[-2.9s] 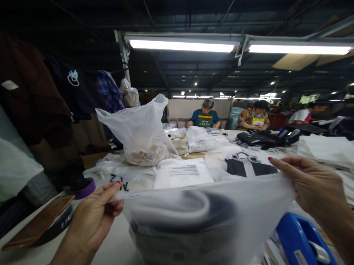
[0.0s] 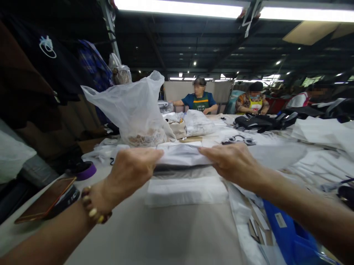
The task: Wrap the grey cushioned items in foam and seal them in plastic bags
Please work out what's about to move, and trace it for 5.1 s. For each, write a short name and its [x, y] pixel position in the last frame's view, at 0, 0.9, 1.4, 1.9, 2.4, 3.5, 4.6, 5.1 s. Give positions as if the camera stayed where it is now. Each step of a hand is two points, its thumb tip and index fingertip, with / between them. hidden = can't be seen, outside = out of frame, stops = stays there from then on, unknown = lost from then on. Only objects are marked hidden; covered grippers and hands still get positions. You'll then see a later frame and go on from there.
grey cushioned item in translucent plastic bag: [183, 166] [177, 202] [178, 204] [178, 203] [179, 202] [177, 198] stops
left hand: [157, 161]/[162, 161] [185, 230]/[185, 233] [186, 230]/[186, 233] [187, 235]/[190, 234] [184, 248]/[191, 233] [182, 219]/[184, 223] [172, 217]/[172, 213] [179, 213]/[177, 221]
right hand: [210, 159]/[201, 159] [203, 249]/[193, 240] outside [198, 264]/[191, 262] [198, 248]/[194, 254] [198, 222]/[201, 230] stops

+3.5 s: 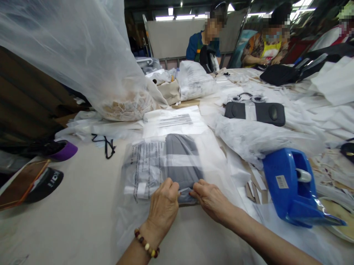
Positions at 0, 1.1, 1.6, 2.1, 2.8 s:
left hand: [175, 190]/[177, 195] [161, 194]/[160, 190] [169, 188]/[168, 195] [170, 190]/[169, 195] [168, 187]/[167, 194]
right hand: [192, 192]/[195, 198] [191, 190]/[195, 197] [191, 189]/[194, 196] [190, 190]/[194, 196] [232, 194]/[226, 197]

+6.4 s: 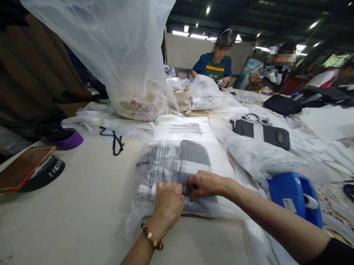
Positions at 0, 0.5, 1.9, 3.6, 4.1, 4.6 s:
grey cushioned item in translucent plastic bag: [178, 177] [178, 178] [176, 177] hidden hidden [171, 180]
left hand: [181, 194]/[181, 198] [182, 192]/[182, 196] [124, 194]/[126, 199] unknown
right hand: [192, 199]/[195, 195] [198, 207]/[190, 195] [199, 212]/[186, 198] outside outside [199, 237]/[200, 241]

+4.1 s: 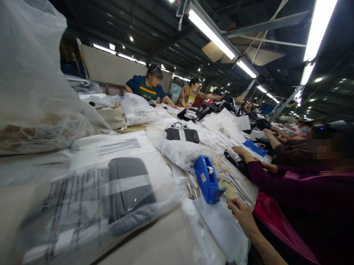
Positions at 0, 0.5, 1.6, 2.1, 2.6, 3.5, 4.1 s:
grey cushioned item in translucent plastic bag: hidden [94, 214] [100, 215] [101, 222] [93, 226] [98, 223] [89, 238]
right hand: [225, 200]/[228, 206] [126, 251]/[131, 255] [96, 177]/[102, 174] [127, 174]/[132, 175] [133, 166]/[134, 170] [113, 170]/[113, 161] [133, 263]/outside

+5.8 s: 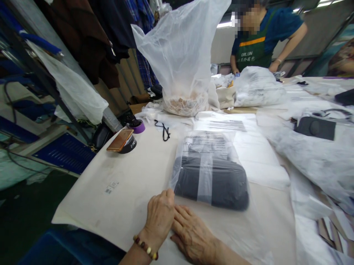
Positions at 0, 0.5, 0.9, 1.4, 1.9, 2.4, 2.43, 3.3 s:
left hand: [166, 199]/[170, 201] [159, 196]/[159, 205] [169, 202]/[170, 211] [177, 208]/[180, 209] [179, 216]/[182, 218] [178, 222]/[185, 213] [178, 223]/[185, 214] [163, 211]/[182, 207]
right hand: [171, 240]/[164, 216] [170, 244]/[166, 209] [167, 262]/[159, 240] [174, 264]/outside [184, 193]/[180, 176] [187, 196]/[182, 180] [189, 198]/[182, 184] [271, 243]/[247, 224]

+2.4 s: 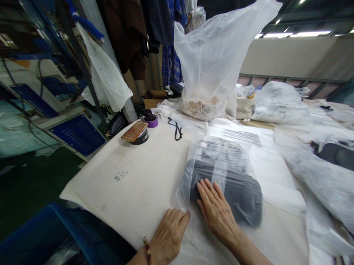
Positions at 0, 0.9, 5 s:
left hand: [184, 225]/[192, 218] [171, 210]/[191, 209] unknown
right hand: [198, 202]/[194, 186] outside/[261, 242] outside

